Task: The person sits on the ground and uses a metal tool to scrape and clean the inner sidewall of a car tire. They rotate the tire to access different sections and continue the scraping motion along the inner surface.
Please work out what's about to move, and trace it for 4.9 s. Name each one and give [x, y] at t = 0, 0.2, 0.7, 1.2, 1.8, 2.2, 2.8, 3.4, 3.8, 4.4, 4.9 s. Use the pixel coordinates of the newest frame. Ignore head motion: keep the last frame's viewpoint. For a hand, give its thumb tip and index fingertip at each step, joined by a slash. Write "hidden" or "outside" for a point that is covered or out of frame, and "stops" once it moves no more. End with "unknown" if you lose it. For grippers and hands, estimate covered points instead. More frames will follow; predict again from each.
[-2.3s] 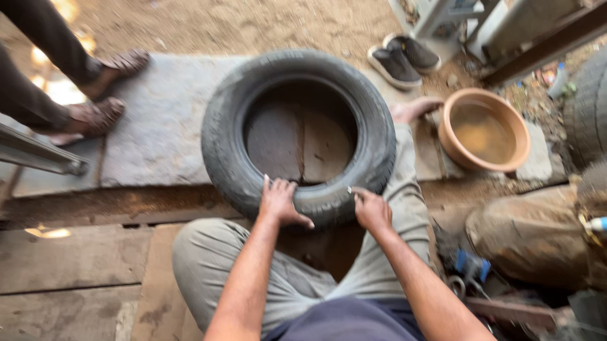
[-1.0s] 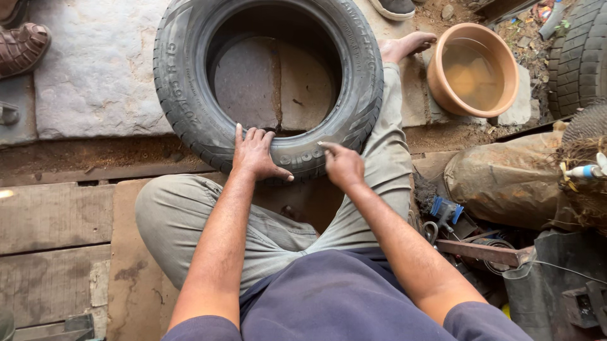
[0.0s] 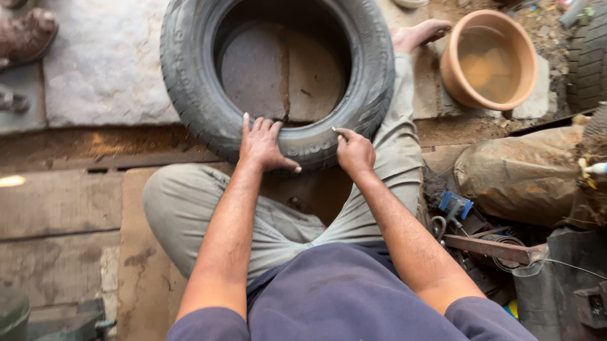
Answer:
small metal scraping tool: [337, 131] [332, 133] [319, 142] [329, 139] [333, 139] [342, 134] [336, 138] [335, 135] stops
right hand: [339, 135]/[336, 128] [336, 139]/[333, 132] [325, 149]/[322, 140] [334, 145]/[331, 137] [338, 146]/[335, 138] [343, 142]/[340, 134] [340, 147]/[337, 139] [339, 143]/[336, 133] [340, 139]/[337, 130] [337, 142]/[334, 133] [340, 137]/[337, 130]

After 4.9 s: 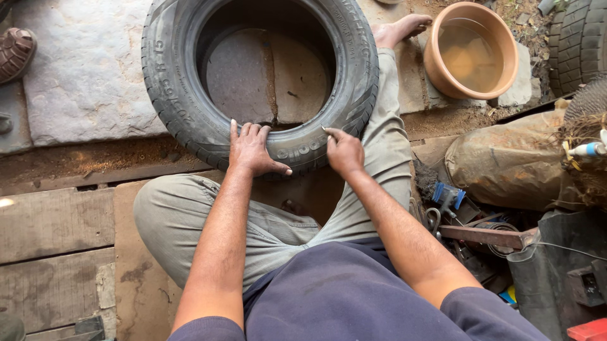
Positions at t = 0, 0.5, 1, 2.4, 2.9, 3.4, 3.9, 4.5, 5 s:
small metal scraping tool: [325, 130] [326, 131] [324, 135] [330, 133] [332, 130] [342, 123] [332, 133] [339, 123] [339, 125]
right hand: [329, 136]/[326, 129] [329, 137]/[326, 130] [330, 141]/[326, 135] [335, 143]/[331, 136] [338, 139]/[332, 132] [348, 131]/[344, 123] [341, 142]/[335, 135] [346, 130]/[339, 122] [345, 131]/[339, 124]

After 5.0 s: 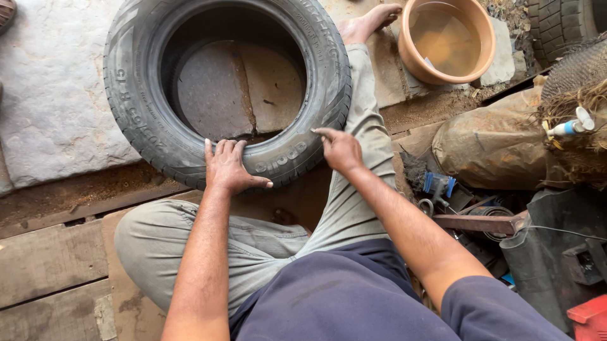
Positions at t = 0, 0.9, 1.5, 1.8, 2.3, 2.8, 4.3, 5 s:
small metal scraping tool: [316, 131] [329, 106] [326, 121] [327, 113] [314, 138] [309, 141] [295, 145] [294, 146]
right hand: [323, 137]/[316, 130] [334, 112]/[327, 106] [332, 129]/[327, 121] [334, 116]/[328, 110] [320, 145]/[316, 137] [316, 147]/[311, 139] [300, 152]/[294, 142] [300, 155]/[296, 146]

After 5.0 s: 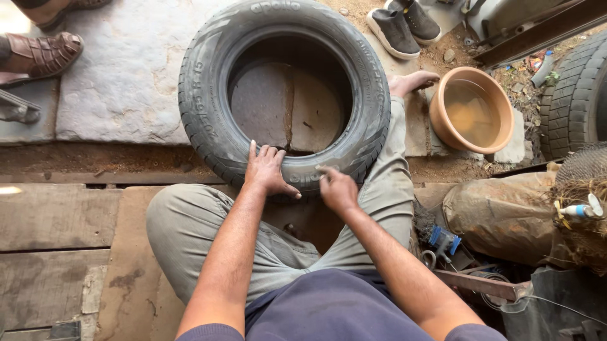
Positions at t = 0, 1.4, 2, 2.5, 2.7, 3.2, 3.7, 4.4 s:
black Apollo car tire: [285, 97] [283, 97] [275, 99] [278, 94] [279, 94] [263, 100] [254, 103] [258, 103]
small metal scraping tool: [320, 169] [299, 171] [339, 184] [345, 188] [345, 186] [350, 175] [332, 166] [318, 174]
left hand: [296, 200]/[281, 150] [287, 201]/[273, 146] [281, 154]/[261, 151] [282, 150]/[258, 148] [282, 150]/[260, 150] [283, 165]/[263, 168] [285, 172]/[265, 164] [281, 165]/[257, 159]
right hand: [323, 177]/[321, 169] [303, 181]/[300, 172] [342, 191]/[342, 187] [346, 193]/[347, 189] [346, 190]/[346, 188] [348, 179]/[348, 176] [334, 172]/[333, 164] [322, 184]/[321, 175]

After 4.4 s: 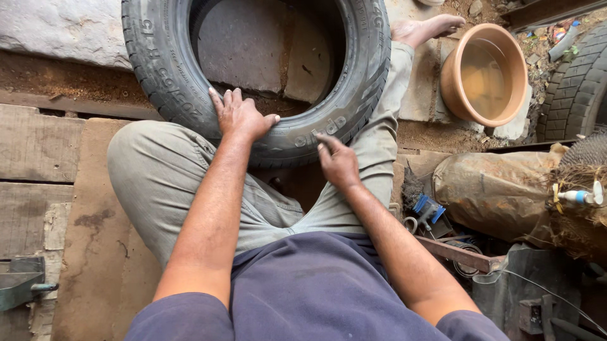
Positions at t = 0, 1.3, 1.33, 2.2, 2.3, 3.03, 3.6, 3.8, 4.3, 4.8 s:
small metal scraping tool: [317, 134] [304, 139] [307, 137] [320, 133] [321, 132] [313, 130] [313, 129] [300, 132] [309, 128] [311, 129]
right hand: [320, 146]/[319, 136] [311, 151]/[308, 140] [315, 147]/[312, 137] [324, 144]/[319, 131] [327, 142]/[322, 130] [318, 142]/[313, 130] [314, 138]/[311, 126] [306, 143]/[301, 132] [312, 136]/[308, 125] [317, 135]/[313, 126]

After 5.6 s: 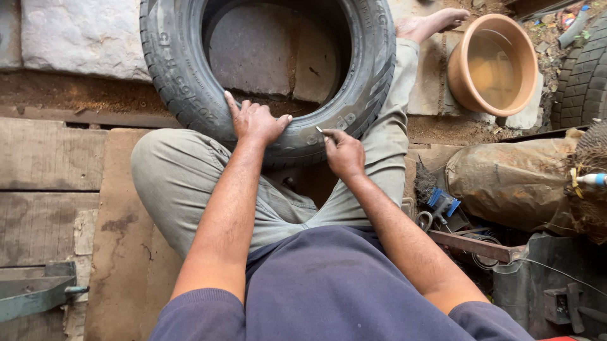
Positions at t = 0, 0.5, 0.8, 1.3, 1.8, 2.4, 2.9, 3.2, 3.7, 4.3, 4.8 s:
small metal scraping tool: [320, 130] [320, 132] [318, 132] [320, 131] [322, 132] [314, 134] [324, 130] [325, 130] [338, 121] stops
right hand: [327, 136]/[324, 130] [323, 137]/[326, 137] [323, 137]/[325, 136] [324, 135]/[325, 136] [325, 136]/[328, 136] [320, 139]/[321, 137] [330, 135]/[330, 132] [331, 136]/[332, 132] [344, 128]/[343, 126] stops

